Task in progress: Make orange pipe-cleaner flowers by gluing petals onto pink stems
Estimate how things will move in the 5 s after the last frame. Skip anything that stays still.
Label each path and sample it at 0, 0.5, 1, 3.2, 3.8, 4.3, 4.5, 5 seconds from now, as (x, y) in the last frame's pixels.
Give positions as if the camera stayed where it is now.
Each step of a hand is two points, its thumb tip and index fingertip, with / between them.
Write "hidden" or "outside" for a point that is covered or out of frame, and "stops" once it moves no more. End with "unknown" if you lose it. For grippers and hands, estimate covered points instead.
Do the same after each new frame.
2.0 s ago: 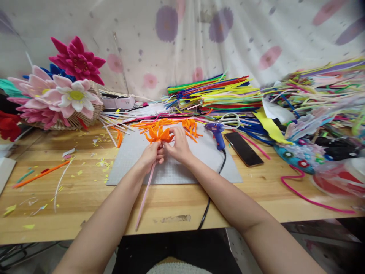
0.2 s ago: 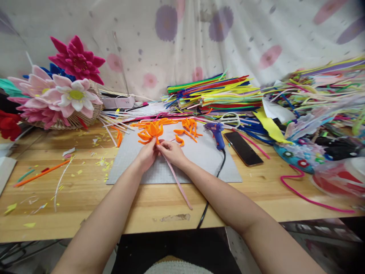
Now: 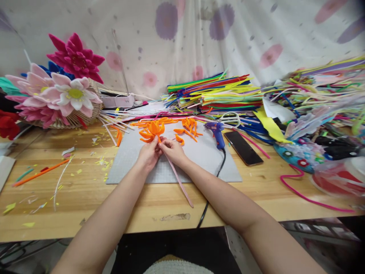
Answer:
right hand: (158, 144)/(160, 150) (165, 138)/(167, 149) (172, 134)/(172, 140) (166, 135)/(170, 138) (165, 134)/(170, 138) (165, 140)/(168, 139) stops

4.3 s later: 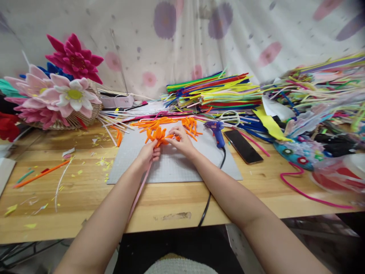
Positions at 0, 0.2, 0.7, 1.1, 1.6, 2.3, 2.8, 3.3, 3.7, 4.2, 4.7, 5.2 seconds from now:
orange pipe-cleaner flower with pink stem: (157, 140) (159, 141) (159, 141) (157, 140) (162, 143) (155, 136) (158, 140) (165, 142) (159, 139) (160, 139) (157, 134) (158, 135)
left hand: (158, 139)/(162, 144) (160, 139)/(162, 147) (165, 141)/(162, 149) (162, 142)/(159, 148) (163, 146)/(160, 153) (158, 134)/(158, 143) (160, 137)/(163, 146) (165, 141)/(165, 150) (158, 138)/(164, 144) (158, 139)/(165, 141) (157, 134)/(161, 137) (159, 134)/(165, 138)
right hand: (165, 139)/(168, 138) (165, 139)/(169, 140) (165, 137)/(168, 139) (168, 132)/(169, 137) (169, 134)/(169, 140) (170, 133)/(170, 131) (169, 134)/(170, 135) (167, 131)/(167, 134) (172, 127)/(172, 124) (169, 132)/(169, 129) (163, 134)/(164, 143) (160, 139)/(160, 146)

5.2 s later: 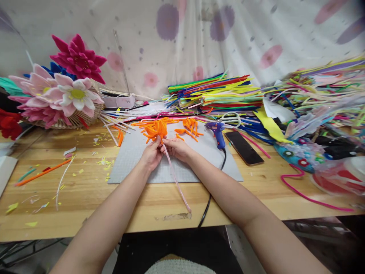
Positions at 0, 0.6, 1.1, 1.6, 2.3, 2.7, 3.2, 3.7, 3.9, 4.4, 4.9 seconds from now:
orange pipe-cleaner flower with pink stem: (160, 135) (159, 134) (157, 133) (154, 133) (150, 134) stops
orange pipe-cleaner petal: hidden (180, 138) (180, 138) (180, 138) (179, 139) (176, 136) (171, 142) (170, 141) (166, 143) (163, 143) (161, 145)
left hand: (161, 134)/(166, 138) (161, 133)/(166, 136) (159, 135)/(164, 137) (153, 131)/(156, 135) (151, 131)/(155, 139) (157, 131)/(155, 139) (151, 134)/(145, 138) (168, 143)/(168, 145) (163, 141)/(163, 142) (163, 138)/(161, 143) (165, 140)/(160, 143)
right hand: (161, 139)/(162, 147) (160, 138)/(162, 144) (160, 139)/(160, 147) (161, 141)/(163, 149) (177, 139)/(179, 140) (177, 138)/(175, 135) (178, 141)/(175, 137) (174, 140)/(171, 137) (169, 143)/(169, 142) (167, 143)/(167, 147) (165, 148)/(168, 152)

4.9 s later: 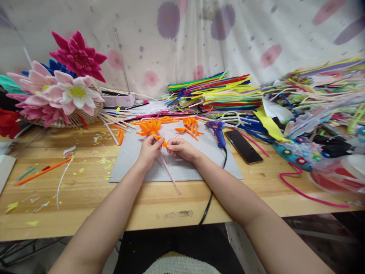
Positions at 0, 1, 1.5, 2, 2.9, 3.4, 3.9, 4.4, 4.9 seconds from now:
blue hot glue gun: (217, 130) (217, 130) (217, 130) (217, 130) (217, 130) (217, 130) (218, 129) (221, 122) (185, 138)
orange pipe-cleaner petal: (163, 143) (162, 144) (152, 136) (162, 141) (155, 140) (153, 135) (155, 137) (156, 138) (157, 140)
left hand: (166, 138)/(161, 142) (164, 139)/(163, 144) (151, 130)/(149, 137) (163, 133)/(159, 139) (160, 136)/(157, 139) (152, 132)/(151, 135) (156, 135)/(154, 135) (156, 141)/(155, 137) (155, 142)/(154, 139)
right hand: (166, 147)/(169, 151) (165, 146)/(166, 149) (190, 138)/(193, 143) (168, 140)/(168, 143) (153, 141)/(156, 146) (183, 134)/(183, 143) (213, 136)/(221, 136) (212, 124)/(210, 128) (182, 144)/(185, 148)

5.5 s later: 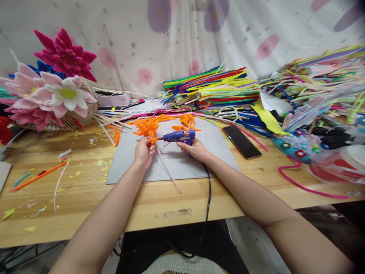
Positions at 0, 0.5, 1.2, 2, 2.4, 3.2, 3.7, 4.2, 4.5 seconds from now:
right hand: (176, 143)/(181, 146) (176, 144)/(180, 145) (176, 144)/(178, 144) (176, 143)/(178, 142) (176, 142)/(178, 141) (175, 145)/(174, 142) (174, 146)/(175, 143) (175, 145)/(175, 141) (175, 144)/(174, 140)

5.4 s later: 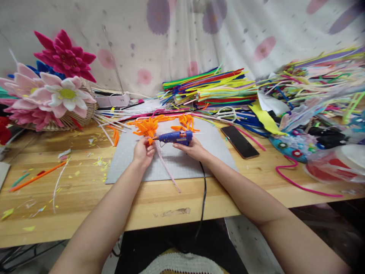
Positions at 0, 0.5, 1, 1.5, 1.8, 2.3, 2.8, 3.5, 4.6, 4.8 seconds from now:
blue hot glue gun: (176, 138) (177, 137) (179, 135) (179, 134) (178, 136) (178, 135) (178, 135) (228, 116) (205, 132) (194, 133)
orange pipe-cleaner petal: (149, 142) (150, 141) (150, 141) (150, 141) (150, 141) (150, 141) (149, 141) (145, 140) (146, 133) (148, 133)
left hand: (151, 140)/(149, 138) (150, 141)/(149, 138) (150, 141)/(149, 138) (149, 140)/(148, 138) (149, 140)/(149, 138) (149, 140)/(148, 138) (149, 140)/(148, 139) (145, 140)/(143, 138) (148, 132)/(144, 129) (150, 133)/(147, 131)
right hand: (173, 145)/(173, 140) (174, 143)/(173, 137) (174, 142)/(174, 136) (175, 141)/(174, 137) (174, 143)/(174, 138) (175, 142)/(174, 136) (174, 143)/(173, 136) (219, 117)/(218, 124) (195, 127)/(196, 129) (185, 131)/(187, 132)

